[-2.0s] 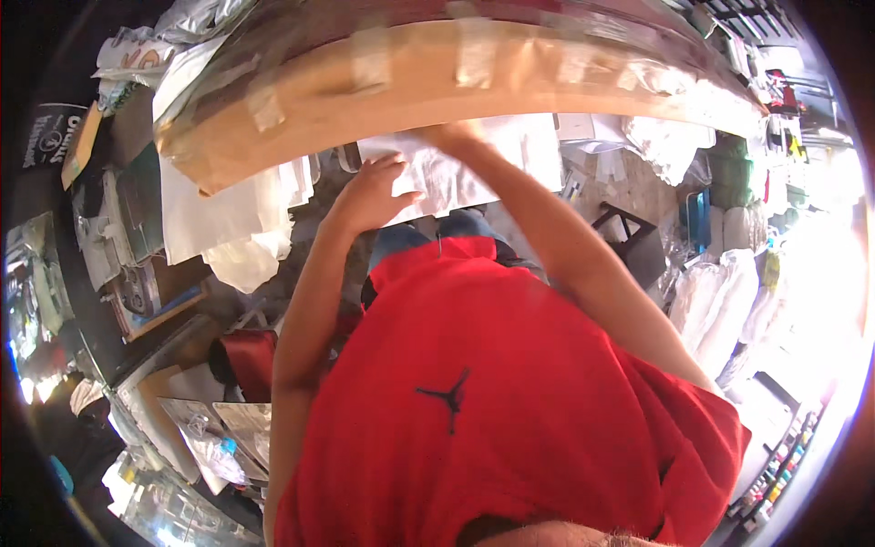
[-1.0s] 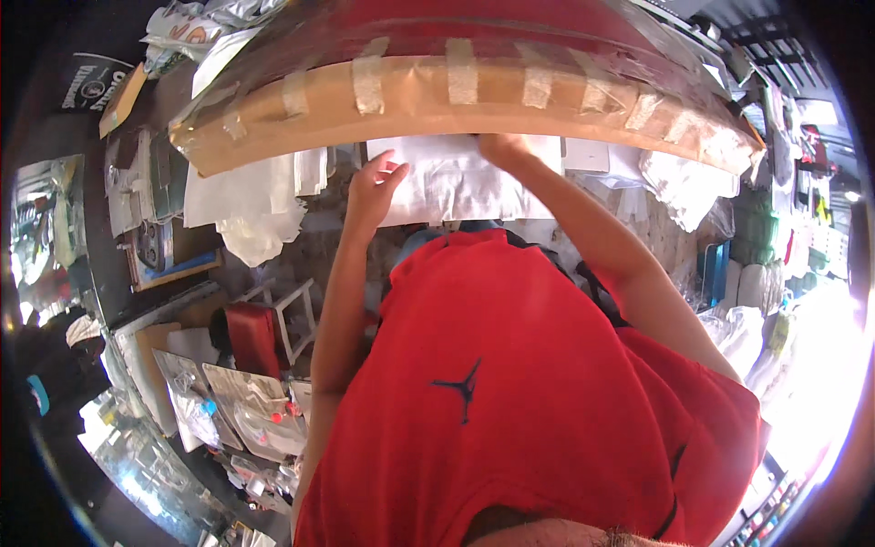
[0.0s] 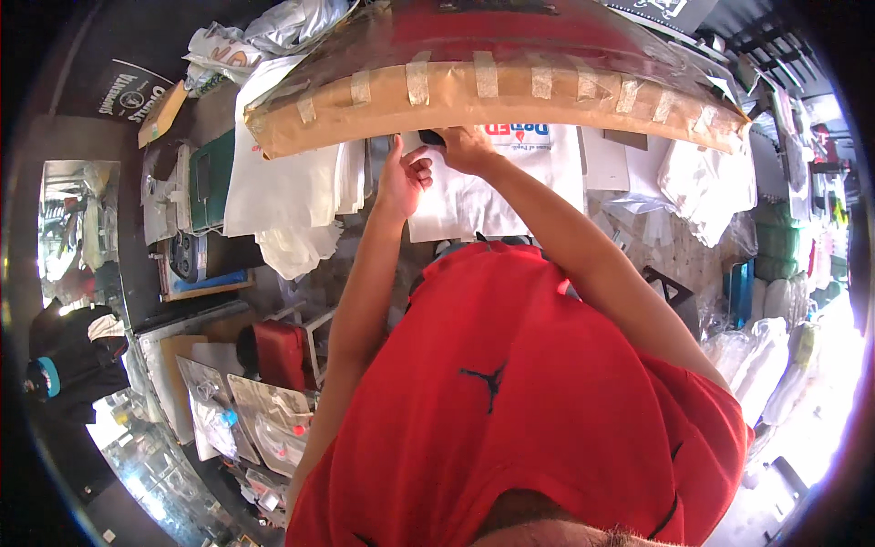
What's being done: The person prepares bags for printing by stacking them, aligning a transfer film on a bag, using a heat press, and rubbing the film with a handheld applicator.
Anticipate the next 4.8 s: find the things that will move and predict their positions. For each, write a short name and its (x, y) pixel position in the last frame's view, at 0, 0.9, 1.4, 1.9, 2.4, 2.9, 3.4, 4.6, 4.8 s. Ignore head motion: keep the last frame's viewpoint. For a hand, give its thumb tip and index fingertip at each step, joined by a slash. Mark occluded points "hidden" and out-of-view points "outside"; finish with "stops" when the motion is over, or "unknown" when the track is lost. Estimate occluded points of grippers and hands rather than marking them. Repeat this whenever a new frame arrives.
white tote bag: (499, 167) (491, 174) (477, 166) (475, 156) (271, 156) (290, 151) (295, 144) (358, 132) (358, 132)
black cloth wad applicator: (433, 137) (619, 302) (600, 144) (610, 142) stops
left hand: (398, 136)/(427, 149) (410, 226)/(400, 235) (389, 224)/(380, 238) (422, 214)/(418, 214) (229, 227)/(239, 230) (261, 213)/(267, 228) (298, 204)/(313, 212) (613, 277)/(596, 271) (658, 219)/(651, 214)
right hand: (437, 144)/(426, 119) (609, 301)/(615, 295) (601, 157)/(616, 151) (542, 200)/(546, 202) (360, 180)/(370, 177) (347, 173)/(363, 164) (400, 208)/(411, 205) (627, 255)/(627, 258) (631, 330)/(615, 338)

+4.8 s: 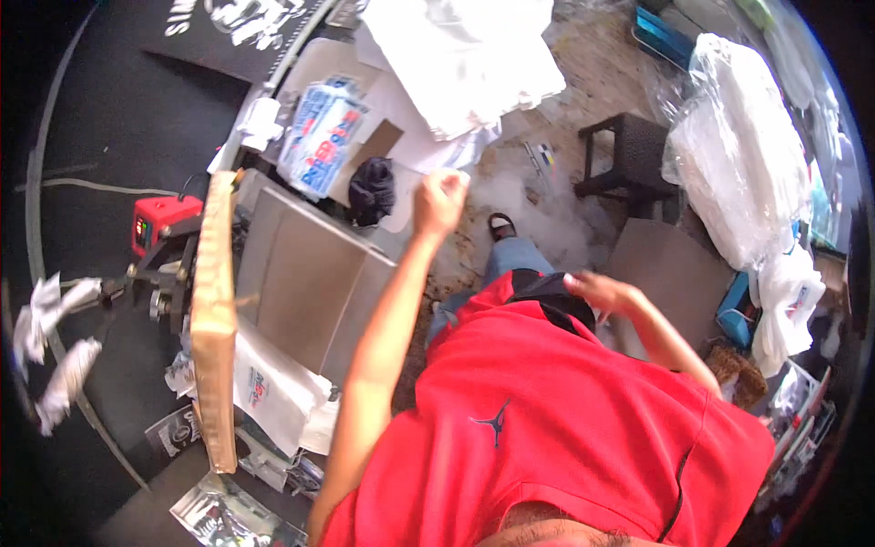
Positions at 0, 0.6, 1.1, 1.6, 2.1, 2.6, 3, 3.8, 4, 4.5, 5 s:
white tote bag: (462, 52) (462, 52) (462, 52) (466, 50) (476, 23) (477, 53) (478, 46) (475, 57) (471, 81) (433, 206) (341, 309)
left hand: (464, 179)/(455, 182) (419, 111)/(419, 115) (420, 115)/(415, 119) (427, 120)/(424, 127) (419, 81)/(421, 82) (425, 115)/(427, 117) (411, 117)/(418, 116) (454, 154)/(447, 149) (455, 173)/(453, 167) (421, 306)/(409, 306) (358, 366)/(343, 365)
right hand: (560, 275)/(571, 278) (573, 287)/(596, 276) (528, 167)/(532, 153) (503, 188)/(505, 176) (476, 103)/(488, 92) (501, 161)/(506, 152) (481, 120)/(491, 103) (559, 140)/(555, 137) (573, 126)/(566, 130) (501, 171)/(496, 165) (350, 229)/(352, 203)

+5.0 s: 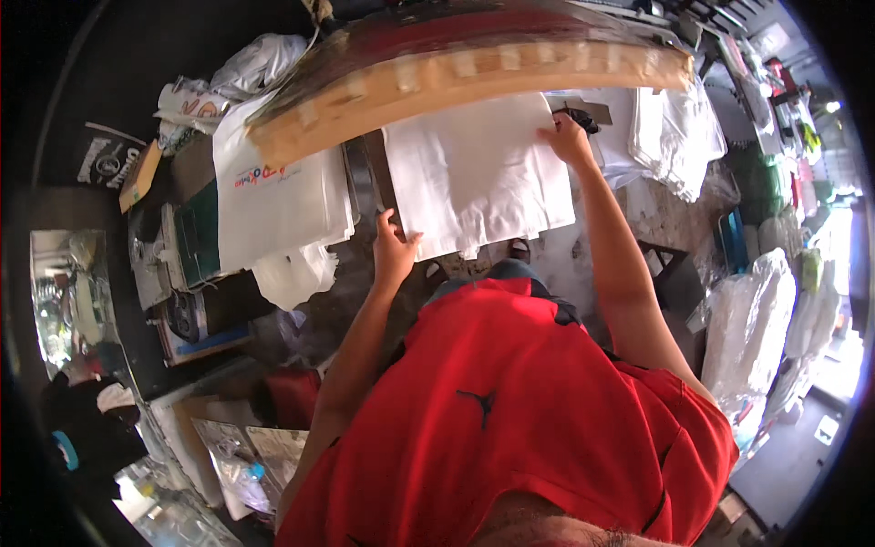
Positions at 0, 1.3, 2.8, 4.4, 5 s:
white tote bag: (476, 171) (474, 167) (466, 154) (481, 219) hidden
red heat press platen with lever: (458, 41) (458, 41) (458, 41) hidden (469, 125)
left hand: (418, 234)/(401, 221) (407, 235)/(399, 243) (402, 224)/(390, 225) unknown
right hand: (541, 132)/(553, 120) (564, 228)/(569, 179) (559, 208)/(562, 176) unknown

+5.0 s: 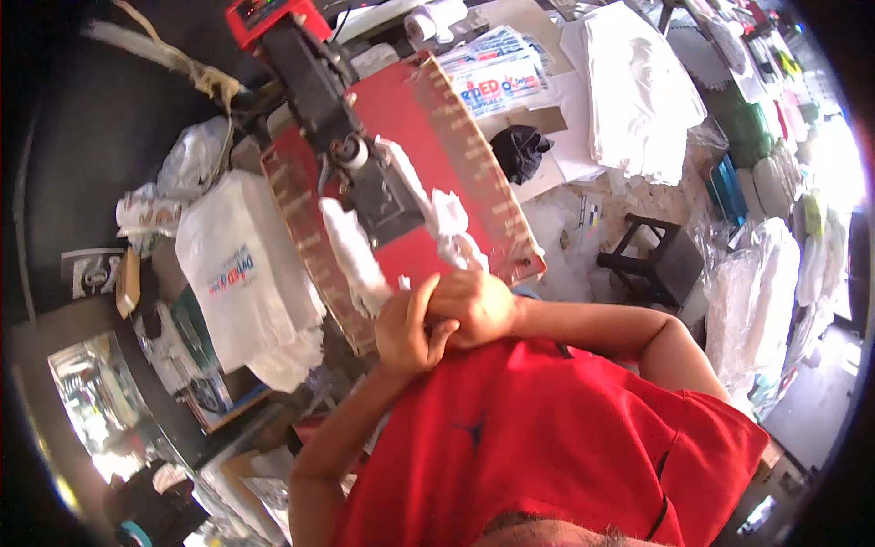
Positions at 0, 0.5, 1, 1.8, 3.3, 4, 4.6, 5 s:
printed transfer film: (495, 90) (490, 87) (492, 97) (504, 91) (634, 146) (591, 492) (556, 494) (542, 519)
red heat press platen with lever: (396, 198) (416, 156) (417, 154) (426, 160) (424, 200) (373, 227) stops
left hand: (460, 320)/(434, 281) (441, 324)/(440, 316) (442, 334)/(438, 325) (426, 313)/(425, 311) (431, 304)/(430, 302) (549, 428)/(560, 415) (448, 447)/(456, 448) (417, 470)/(428, 469)
right hand: (441, 329)/(435, 318) (526, 105)/(533, 98) (520, 96)/(537, 62) (548, 73)/(547, 68) (642, 108)/(632, 97) (589, 385)/(587, 372) (634, 345)/(638, 336) (618, 362)/(620, 345)

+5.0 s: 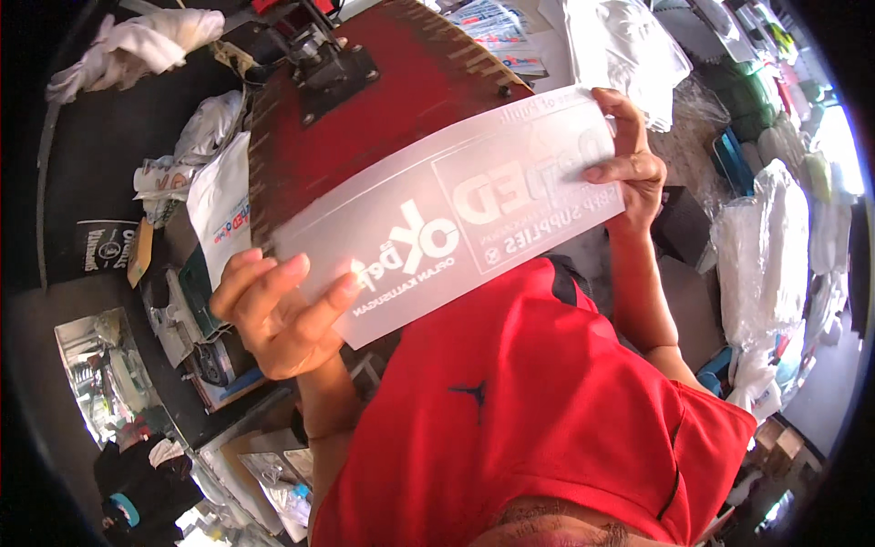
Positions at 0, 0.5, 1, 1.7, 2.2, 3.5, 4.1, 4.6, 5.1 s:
printed transfer film: (458, 212) (459, 231) (387, 136) (390, 133) (388, 134) stops
left hand: (349, 287)/(362, 285) (403, 271)/(398, 269) (341, 165)/(340, 166) (343, 165)/(334, 165) (356, 162)/(343, 157) (428, 171)/(395, 147) stops
right hand: (595, 201)/(592, 182) (525, 199)/(520, 190) (442, 106)/(446, 104) (433, 109)/(444, 103) (431, 109)/(445, 101) (432, 166)/(434, 127) (432, 167)/(432, 129) (432, 169)/(429, 130) (244, 52)/(239, 9)

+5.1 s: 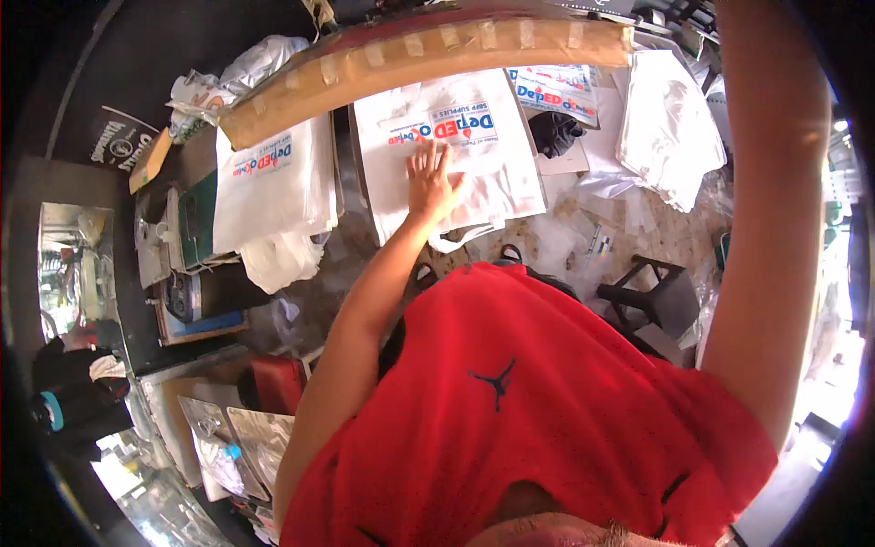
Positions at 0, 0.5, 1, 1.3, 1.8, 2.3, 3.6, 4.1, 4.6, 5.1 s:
red heat press platen with lever: (424, 27) (424, 27) (424, 27) (424, 27) (424, 27) (438, 88) (449, 125) (447, 123) (437, 124) (433, 122)
left hand: (463, 175)/(446, 145) (461, 176)/(445, 146) (458, 166)/(445, 144) (460, 141)/(457, 121) (474, 145)/(465, 109) (413, 444)/(494, 375) (477, 214)/(463, 166) (476, 204)/(466, 158) (461, 194)/(458, 185) (459, 188)/(448, 201)
right hand: outside (545, 1)/outside (562, 10)/outside (597, 19)/outside (621, 25)/(643, 7) (402, 101)/(452, 28) (438, 200)/(441, 191) (444, 203)/(445, 189) (461, 177)/(456, 170) (470, 160)/(462, 161)

